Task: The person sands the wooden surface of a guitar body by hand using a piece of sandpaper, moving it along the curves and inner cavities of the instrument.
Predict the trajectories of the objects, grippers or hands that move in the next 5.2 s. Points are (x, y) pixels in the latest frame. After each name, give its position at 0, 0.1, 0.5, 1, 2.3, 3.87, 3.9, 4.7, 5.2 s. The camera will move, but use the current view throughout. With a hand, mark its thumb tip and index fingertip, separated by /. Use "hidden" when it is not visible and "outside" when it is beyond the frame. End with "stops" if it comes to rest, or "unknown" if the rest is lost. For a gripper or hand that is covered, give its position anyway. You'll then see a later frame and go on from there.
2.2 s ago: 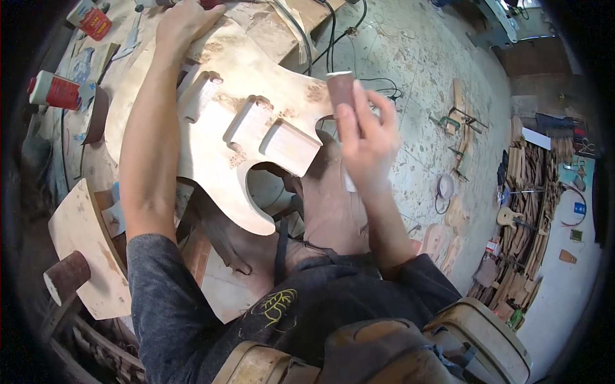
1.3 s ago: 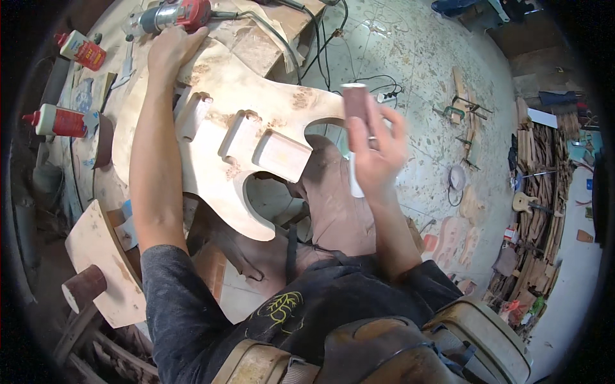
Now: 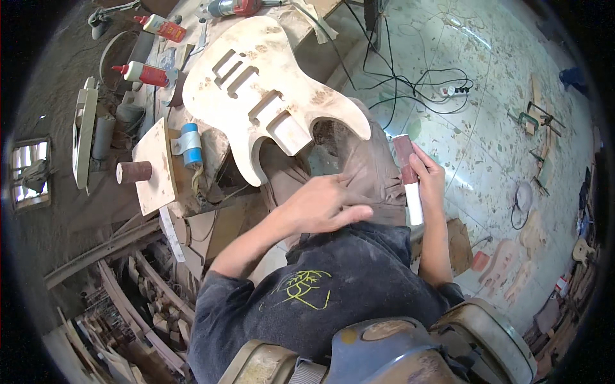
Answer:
white tube wrapped in brown sandpaper: (409, 175) (411, 173) (391, 186) (344, 194) (339, 136) (334, 133) (332, 139) (331, 130) (329, 129)
left hand: (362, 200)/(363, 170) (346, 179)/(339, 160) (278, 176)/(267, 168) (335, 177)/(337, 167) (244, 28)/(236, 30) (265, 24)/(245, 21) (264, 25)/(244, 23) stops
right hand: (410, 155)/(409, 143) (412, 153)/(411, 141) (395, 167)/(390, 154) (346, 188)/(338, 165) (334, 136)/(340, 109) (325, 118)/(327, 90) (326, 127)/(327, 100) stops

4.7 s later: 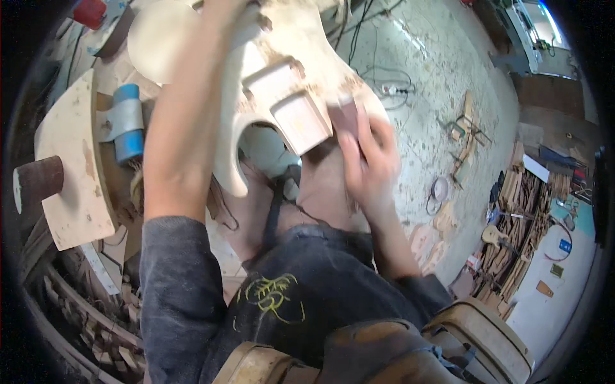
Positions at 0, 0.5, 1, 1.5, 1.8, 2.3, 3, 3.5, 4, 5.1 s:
white tube wrapped in brown sandpaper: (349, 132) (348, 132) (348, 128) (352, 115) (359, 110) (357, 117) (356, 108) (353, 121) (354, 120) (356, 106)
right hand: (341, 129)/(355, 99) (340, 132)/(353, 102) (338, 124)/(354, 92) (344, 123)/(362, 96) (352, 119)/(370, 94) (352, 120)/(372, 98) (349, 116)/(366, 92) (347, 123)/(367, 97) (345, 112)/(366, 86) (355, 105)/(375, 81)

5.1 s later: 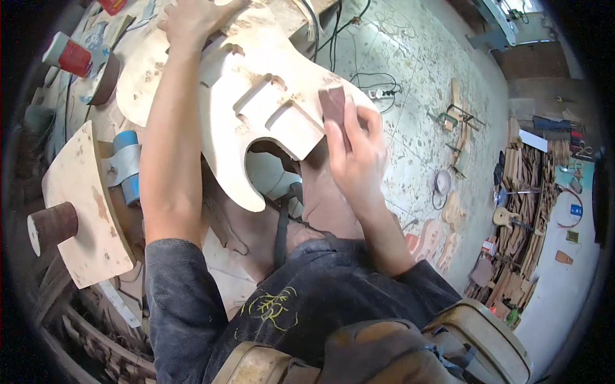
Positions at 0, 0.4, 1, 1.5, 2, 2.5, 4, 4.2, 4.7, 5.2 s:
white tube wrapped in brown sandpaper: (337, 120) (336, 115) (363, 140) (336, 95) (412, 162) (402, 165) (358, 192) (332, 204) (326, 166) (326, 135)
left hand: outside outside (240, 5)/(196, 1) (235, 6)/outside (340, 111)/(332, 68) (345, 128)/(340, 99) (356, 205)/(337, 177) (343, 204)/(328, 178) (217, 158)/(193, 127) (200, 19)/(176, 11)
right hand: (336, 119)/(351, 93) (331, 120)/(344, 92) (356, 149)/(370, 121) (333, 111)/(344, 81) (421, 148)/(421, 134) (411, 147)/(405, 137) (361, 192)/(362, 157) (341, 217)/(339, 177) (326, 168)/(335, 137) (321, 138)/(332, 105)

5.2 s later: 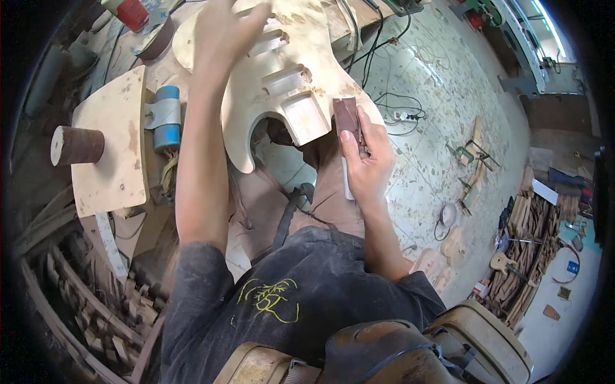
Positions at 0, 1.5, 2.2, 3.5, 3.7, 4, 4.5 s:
white tube wrapped in brown sandpaper: (350, 134) (347, 112) (351, 127) (363, 145) (348, 112) (342, 107) (348, 120)
left hand: (266, 8)/outside outside outside outside outside stops
right hand: (345, 136)/(360, 109) (345, 124)/(358, 93) (348, 128)/(362, 99) (358, 152)/(374, 128) (342, 123)/(358, 94) (343, 124)/(355, 94) (342, 120)/(352, 90)

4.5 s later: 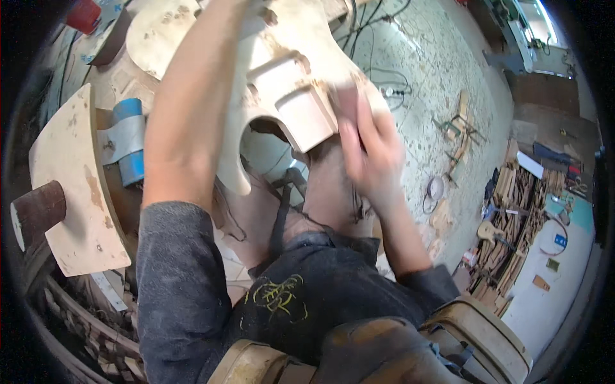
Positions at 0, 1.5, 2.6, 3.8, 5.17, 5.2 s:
white tube wrapped in brown sandpaper: (349, 117) (362, 104) (352, 118) (343, 82) (357, 118) (374, 112)
right hand: (340, 117)/(353, 81) (354, 109)/(373, 81) (343, 125)/(358, 99) (342, 102)/(354, 67) (357, 115)/(379, 92) (360, 115)/(382, 93)

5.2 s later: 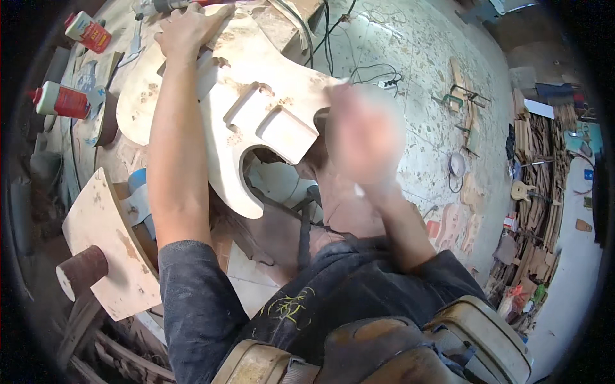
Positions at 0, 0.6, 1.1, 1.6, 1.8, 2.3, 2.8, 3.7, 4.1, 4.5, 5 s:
white tube wrapped in brown sandpaper: (346, 120) (322, 135) (358, 173) (373, 176) (381, 170) (377, 176) (328, 131) (328, 122) (303, 100) (338, 135) (318, 115)
left hand: (217, 15)/(183, 16) (218, 16)/(182, 11) (206, 21)/(181, 11) (375, 185)/(357, 171) (329, 136)/(305, 99) (288, 159)/(265, 153) (188, 78)/(146, 71) (194, 42)/(148, 37) (195, 43)/(151, 38) stops
right hand: (335, 127)/(346, 99) (320, 138)/(335, 107) (352, 173)/(362, 144) (374, 159)/(371, 144) (382, 153)/(375, 143) (376, 162)/(372, 144) (331, 135)/(330, 106) (322, 121)/(317, 93) (318, 116)/(312, 86) (340, 141)/(339, 116) (319, 118)/(317, 89)

